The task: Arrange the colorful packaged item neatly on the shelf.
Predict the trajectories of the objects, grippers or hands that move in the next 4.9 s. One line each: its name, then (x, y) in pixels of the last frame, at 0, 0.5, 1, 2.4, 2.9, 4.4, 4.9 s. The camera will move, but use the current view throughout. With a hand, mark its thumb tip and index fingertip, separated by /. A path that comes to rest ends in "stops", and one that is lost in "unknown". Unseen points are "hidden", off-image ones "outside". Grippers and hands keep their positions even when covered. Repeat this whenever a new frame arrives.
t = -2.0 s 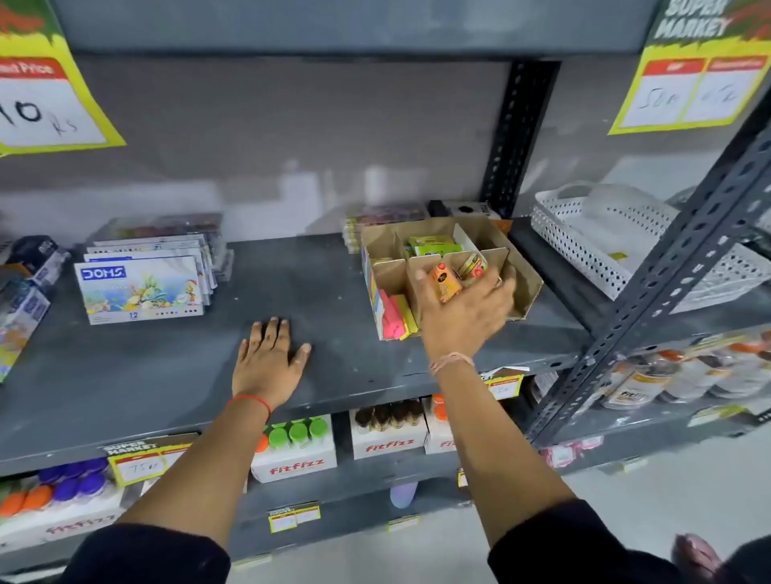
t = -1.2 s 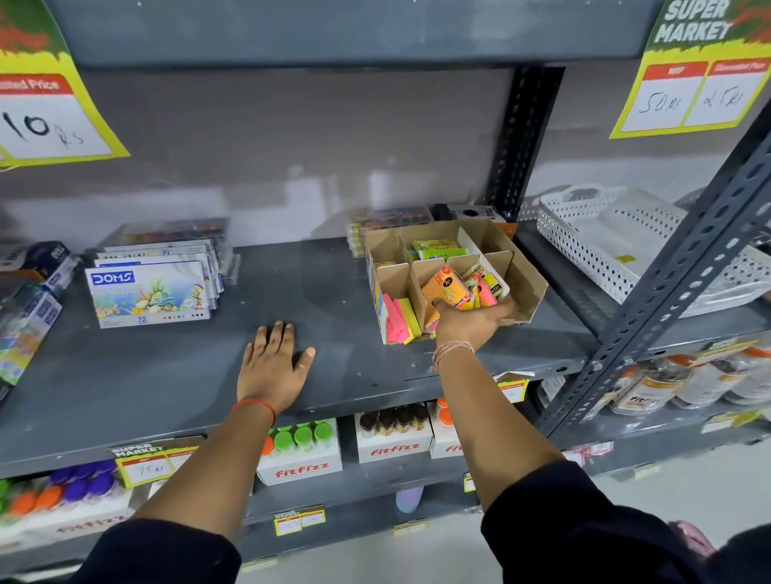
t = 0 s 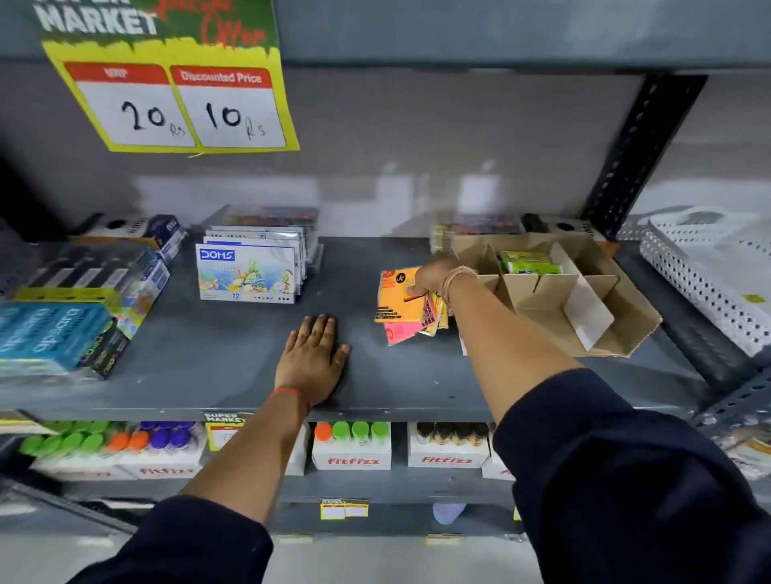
orange sticky note pack: (400, 295) (402, 298) (398, 299) (327, 314) stops
pink sticky note pack: (404, 330) (409, 325) (410, 325) (357, 329) (344, 368) stops
yellow sticky note pack: hidden hidden hidden hidden (434, 298) (390, 365) (382, 366)
left hand: (343, 341)/(330, 314) (342, 342)/(330, 313) (306, 345)/(298, 318) stops
right hand: (410, 289)/(419, 286) (423, 286)/(424, 282) (404, 322)/(403, 284) (340, 359)/(338, 300) (358, 348)/(358, 296) (400, 390)/(381, 358) (433, 329)/(410, 293)

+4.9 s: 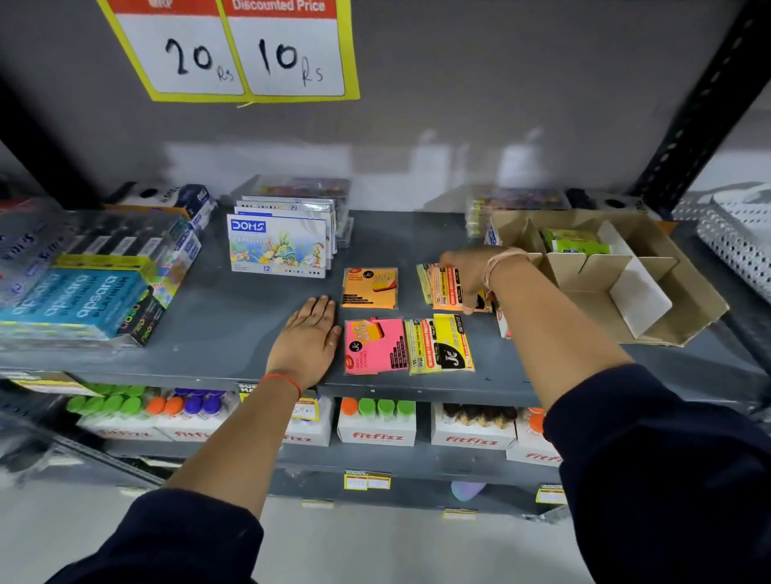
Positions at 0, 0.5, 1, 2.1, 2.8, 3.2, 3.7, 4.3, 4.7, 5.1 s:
yellow sticky note pack: (440, 343) (440, 343) (440, 343) (440, 343) (440, 343) (440, 343) (440, 343) (440, 343) (432, 376) (438, 355)
orange sticky note pack with yellow and black label: (455, 288) (455, 294) (374, 275) (385, 283) stops
pink sticky note pack: hidden hidden (470, 271) (448, 284) (370, 347) (371, 335) (380, 331) stops
yellow sticky note pack: (424, 283) (424, 283) (424, 283) (424, 283) (424, 283) (424, 283) (440, 280) (431, 347) (438, 353) (448, 337)
right hand: (469, 309)/(444, 271) (453, 321)/(436, 272) (371, 301)/(353, 258) (469, 313)/(449, 270) (376, 378)/(359, 323) (370, 362)/(360, 309) (449, 307)/(432, 265) (438, 369)/(422, 313) (441, 379)/(425, 312) (441, 359)/(440, 295)

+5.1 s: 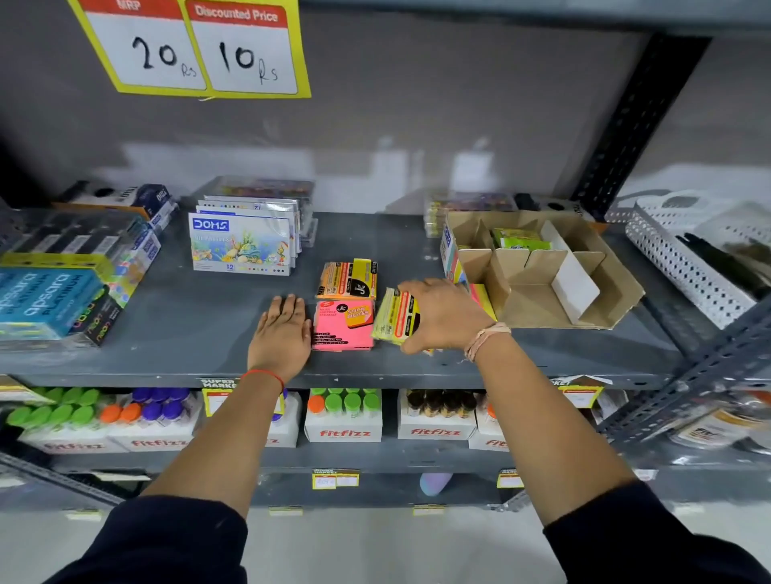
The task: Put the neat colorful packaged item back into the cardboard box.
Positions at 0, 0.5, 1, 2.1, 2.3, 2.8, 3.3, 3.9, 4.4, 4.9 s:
yellow sticky note pack: (385, 325) (497, 251) hidden hidden hidden hidden hidden hidden hidden hidden
pink sticky note pack: (345, 324) (345, 324) (345, 324) (344, 330) (343, 330) (355, 334) (516, 253) (529, 293) stops
yellow sticky note pack: (400, 317) (497, 242) (526, 294) (521, 306) stops
left hand: (304, 317)/(297, 293) (309, 318)/(299, 295) (306, 320)/(297, 298) (306, 317)/(299, 294) (306, 317)/(297, 294) (307, 318)/(298, 294) (396, 331)/(387, 304) (396, 332)/(386, 304) (391, 332)/(382, 303) (344, 328)/(329, 303)
right hand: (400, 346)/(399, 288) (471, 268)/(512, 230) (513, 294)/(536, 286) (344, 361)/(344, 314) (345, 362)/(344, 316) (356, 362)/(363, 316) (489, 274)/(526, 257) (510, 298)/(521, 301) (515, 284)/(522, 263) (353, 313)/(350, 247)

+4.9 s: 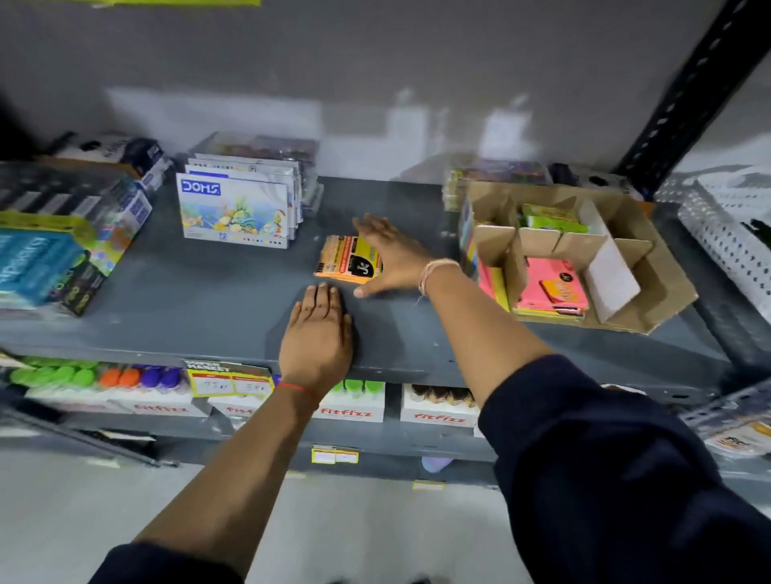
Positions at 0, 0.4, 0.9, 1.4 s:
orange sticky note pack with yellow and black label: (349, 259) (350, 257) (504, 219) (538, 276)
left hand: (343, 312)/(329, 282) (341, 312)/(331, 282) (416, 305)/(404, 274) (417, 305)/(410, 277)
right hand: (354, 295)/(356, 218) (355, 283)/(361, 214) (482, 244)/(523, 205) (560, 251)/(558, 270)

